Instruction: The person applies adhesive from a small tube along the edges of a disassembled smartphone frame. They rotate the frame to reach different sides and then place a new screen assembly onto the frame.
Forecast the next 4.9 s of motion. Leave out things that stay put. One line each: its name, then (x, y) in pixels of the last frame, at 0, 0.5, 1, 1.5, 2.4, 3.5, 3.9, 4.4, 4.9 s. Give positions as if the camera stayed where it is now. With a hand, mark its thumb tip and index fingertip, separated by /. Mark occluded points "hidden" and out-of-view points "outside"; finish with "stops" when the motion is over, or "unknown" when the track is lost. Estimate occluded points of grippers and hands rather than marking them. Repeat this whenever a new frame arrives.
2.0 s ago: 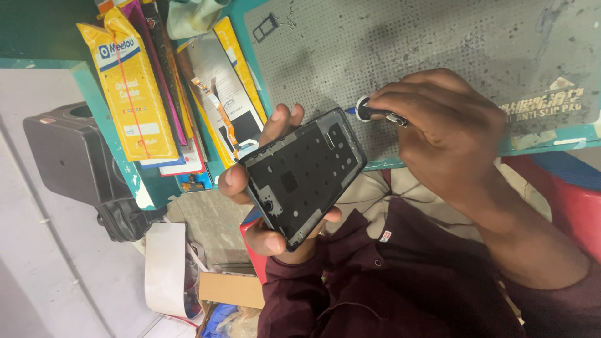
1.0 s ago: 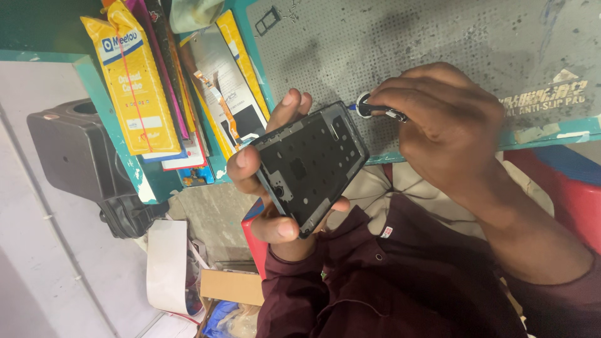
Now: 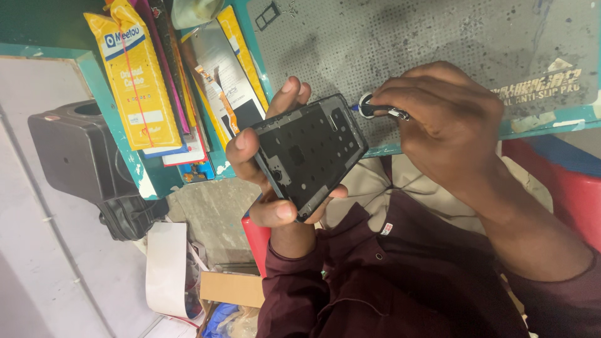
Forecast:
black smartphone frame: (308, 156) (308, 156) (307, 157) (306, 156) (304, 155) (303, 154) (304, 150) (300, 149) (294, 150)
glue tube with blue nozzle: (379, 110) (382, 113) (383, 117) (386, 120) (388, 127) (392, 136) (395, 139) (395, 143) (432, 133)
left hand: (340, 200)/(252, 166) (336, 200)/(252, 157) (341, 201)/(254, 175) (322, 201)/(242, 146) (296, 201)/(233, 134) (341, 194)/(255, 184) (323, 191)/(237, 147) (306, 190)/(229, 132) (302, 200)/(210, 147)
right hand: (410, 102)/(379, 94) (413, 103)/(381, 96) (415, 108)/(384, 100) (417, 111)/(385, 103) (422, 120)/(391, 112) (422, 128)/(394, 123) (423, 131)/(397, 126) (426, 137)/(398, 130) (432, 125)/(429, 119)

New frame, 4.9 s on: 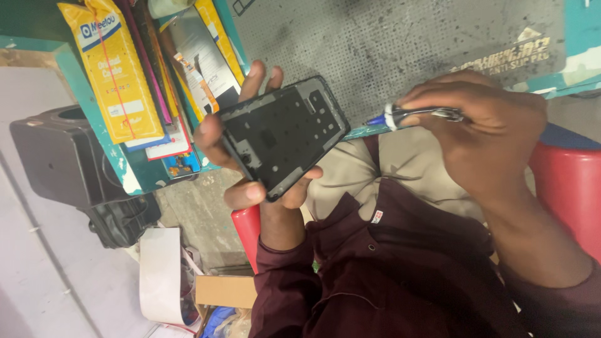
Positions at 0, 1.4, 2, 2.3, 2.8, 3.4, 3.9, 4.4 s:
black smartphone frame: (282, 136) (308, 173) (298, 157) (318, 119) (324, 117) stops
glue tube with blue nozzle: (415, 115) (383, 127) (374, 88) (385, 19) (346, 18) stops
left hand: (291, 186)/(198, 135) (317, 239)/(235, 117) (348, 227)/(249, 130) (361, 182)/(308, 91) (348, 127)/(319, 87) (348, 123)/(318, 73) stops
right hand: (415, 109)/(411, 102) (383, 129)/(381, 114) (372, 91)/(366, 76) (379, 17)/outside (364, 18)/outside (381, 28)/(353, 3) (377, 22)/outside (378, 22)/outside

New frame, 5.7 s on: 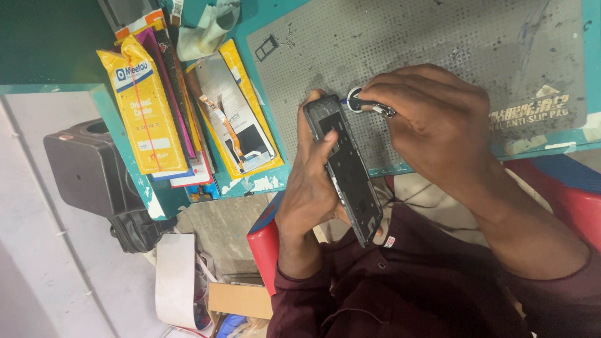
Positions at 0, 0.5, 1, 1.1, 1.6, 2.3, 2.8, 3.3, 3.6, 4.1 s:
glue tube with blue nozzle: (367, 104) (369, 107) (372, 112) (372, 114) (372, 120) (373, 134) (377, 145) (380, 155) (383, 160) (387, 172)
left hand: (363, 171)/(334, 132) (383, 204)/(303, 129) (361, 173)/(303, 125) (358, 170)/(303, 121) (349, 164)/(301, 121) (354, 166)/(301, 121) (378, 212)/(299, 130) (367, 177)/(302, 122) (370, 182)/(303, 127) (362, 171)/(301, 123)
right hand: (399, 105)/(368, 89) (401, 104)/(370, 90) (403, 108)/(372, 96) (403, 108)/(372, 99) (407, 116)/(374, 108) (403, 127)/(372, 121) (399, 144)/(377, 134) (409, 150)/(382, 141) (418, 158)/(390, 148) (419, 173)/(395, 162)

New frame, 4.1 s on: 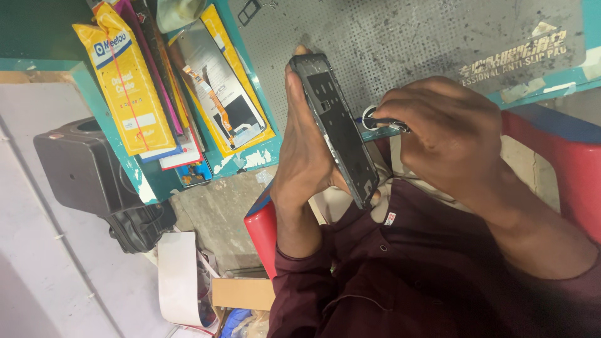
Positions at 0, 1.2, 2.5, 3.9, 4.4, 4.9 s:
glue tube with blue nozzle: (381, 121) (390, 139) (392, 142) (396, 161) stops
left hand: (358, 138)/(290, 82) (368, 143)/(288, 75) (361, 134)/(287, 78) (360, 135)/(281, 74) stops
right hand: (414, 120)/(388, 107) (414, 130)/(390, 124) (419, 135)/(398, 129) (416, 151)/(397, 144) (429, 151)/(406, 145) (425, 151)/(405, 144)

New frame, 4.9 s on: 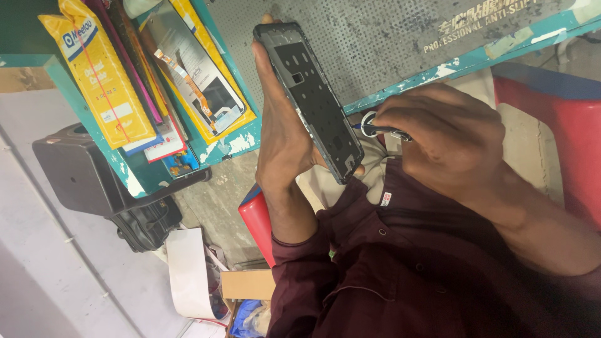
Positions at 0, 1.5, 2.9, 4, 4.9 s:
black smartphone frame: (310, 100) (306, 98) (302, 11) outside (309, 3)
glue tube with blue nozzle: (381, 129) (383, 136) (432, 70) (399, 23) (400, 26)
left hand: (346, 113)/(252, 53) (338, 100)/(246, 50) (358, 105)/outside (352, 37)/outside (304, 29)/outside
right hand: (410, 118)/(385, 113) (411, 123)/(387, 120) (441, 53)/(427, 52) (423, 2)/outside (422, 6)/(401, 0)

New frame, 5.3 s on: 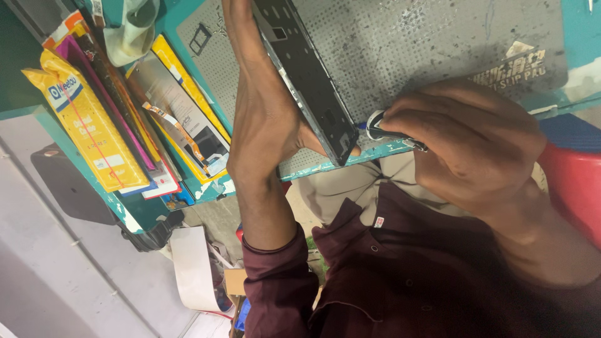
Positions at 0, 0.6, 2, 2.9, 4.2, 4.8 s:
black smartphone frame: (303, 73) (291, 81) (283, 88) (284, 114) (269, 181) (271, 182)
glue tube with blue nozzle: (393, 132) (394, 133) (399, 139) (427, 133) (406, 110) (353, 95)
left hand: (298, 85)/(242, 21) (335, 85)/(214, 23) (308, 94)/(214, 63) (319, 114)/(198, 123) (238, 253)/(205, 227) (218, 266)/(221, 164)
right hand: (410, 117)/(393, 115) (418, 116)/(397, 110) (423, 117)/(401, 120) (428, 102)/(426, 108) (408, 89)/(404, 90) (380, 71)/(359, 77)

